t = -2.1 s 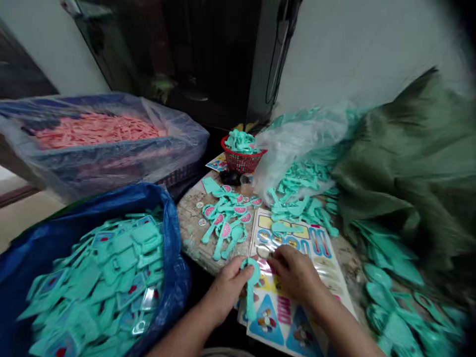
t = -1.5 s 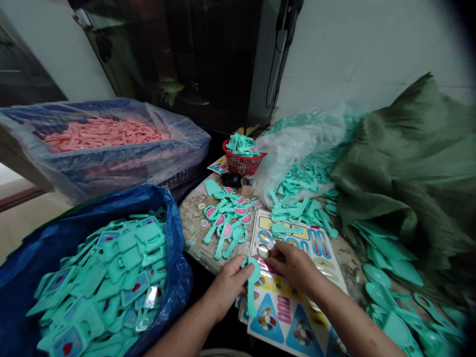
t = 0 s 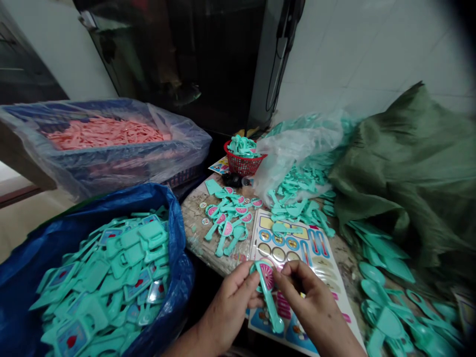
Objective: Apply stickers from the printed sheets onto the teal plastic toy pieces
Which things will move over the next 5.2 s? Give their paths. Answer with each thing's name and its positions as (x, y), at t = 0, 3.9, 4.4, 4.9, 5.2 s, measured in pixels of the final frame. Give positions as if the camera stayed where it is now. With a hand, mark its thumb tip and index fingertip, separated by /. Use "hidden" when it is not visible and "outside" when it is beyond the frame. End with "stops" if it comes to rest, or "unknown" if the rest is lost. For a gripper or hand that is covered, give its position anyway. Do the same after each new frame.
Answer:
teal toy piece with round head: (268, 293) (236, 297) (229, 262) (223, 237) (223, 237)
teal toy piece with round head: hidden hidden hidden (278, 245) (265, 286)
pink semicircle sticker: (267, 275) (243, 284) (233, 252) (227, 229) (227, 229)
left hand: (262, 273)/(270, 266) (245, 273)/(249, 280) (230, 218)/(230, 211) (261, 256)/(260, 244) (267, 261)/(265, 260)

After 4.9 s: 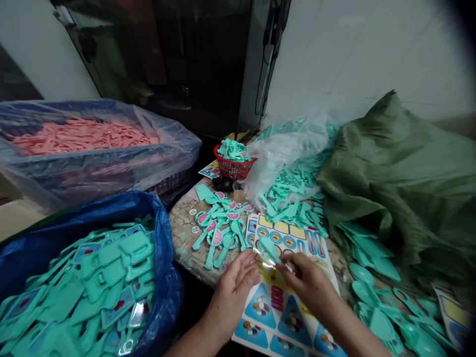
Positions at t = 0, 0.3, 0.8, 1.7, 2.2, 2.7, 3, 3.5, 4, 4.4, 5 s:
teal toy piece with round head: (271, 252) (259, 299) (259, 298) (260, 300) (260, 300) (260, 299) (260, 300) (259, 299) (262, 303) (270, 308) (271, 312)
pink semicircle sticker: (280, 266) (280, 266) (280, 266) (280, 266) (279, 267) (277, 265) (276, 267) (279, 281) (277, 291) (271, 294) (268, 297)
thin metal tweezers: hidden (293, 270) (292, 261) hidden hidden (288, 256) hidden hidden hidden hidden hidden
left hand: (253, 267)/(252, 253) (260, 272)/(257, 270) (262, 276)/(263, 271) (262, 277)/(263, 272) (263, 277)/(262, 275) (265, 277)/(264, 276) (265, 278)/(264, 275) (265, 278)/(265, 277) (258, 278)/(259, 271) (256, 292)/(256, 272) (258, 296)/(258, 278)
right hand: (279, 266)/(279, 268) (291, 279)/(283, 277) (292, 262)/(292, 266) (286, 260)/(289, 264) (283, 259)/(287, 264) (284, 261)/(288, 265) (282, 263)/(292, 268) (290, 281)/(300, 287) (286, 287)/(292, 304) (279, 295)/(284, 308) (279, 299)/(287, 310)

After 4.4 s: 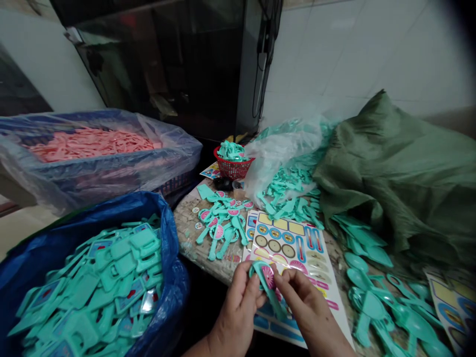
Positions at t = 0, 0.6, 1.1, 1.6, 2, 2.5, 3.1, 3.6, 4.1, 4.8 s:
teal toy piece with round head: (268, 288) (268, 290) (263, 286) (237, 248) hidden hidden hidden hidden hidden hidden
teal toy piece with round head: hidden hidden hidden hidden hidden (268, 273) (268, 286) (267, 285) (269, 285) (275, 289)
pink semicircle sticker: (269, 276) (265, 277) (265, 280) (239, 240) hidden hidden hidden hidden hidden hidden
pink semicircle sticker: (297, 267) (297, 267) (297, 267) (297, 267) (297, 267) (297, 267) (297, 267) (296, 266) (300, 268) (278, 277)
left hand: (254, 273)/(255, 259) (256, 277)/(257, 265) (265, 287)/(265, 281) (237, 234)/(237, 236) (227, 224)/(223, 216) (275, 267)/(273, 259) (275, 269)/(272, 269) (277, 269)/(272, 266) (276, 268)/(273, 266) (269, 276)/(270, 267)
right hand: (275, 275)/(280, 288) (274, 277)/(283, 288) (266, 282)/(279, 286) (292, 238)/(294, 249) (275, 216)/(282, 224) (272, 311)/(274, 309) (307, 264)/(310, 269) (299, 260)/(309, 266) (301, 273)/(312, 283) (285, 273)/(291, 289)

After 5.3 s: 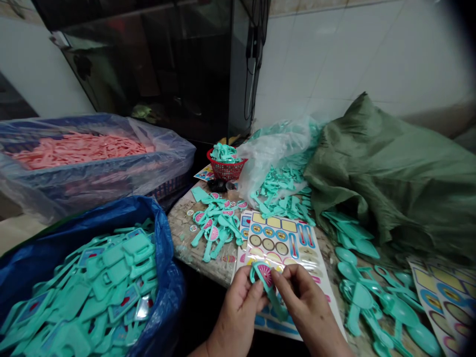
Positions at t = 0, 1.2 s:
teal toy piece with round head: (268, 287) (253, 299)
pink semicircle sticker: (265, 274) (256, 286)
left hand: (264, 280)/(267, 273) (256, 280)/(257, 285)
right hand: (274, 272)/(282, 283) (275, 282)/(283, 282)

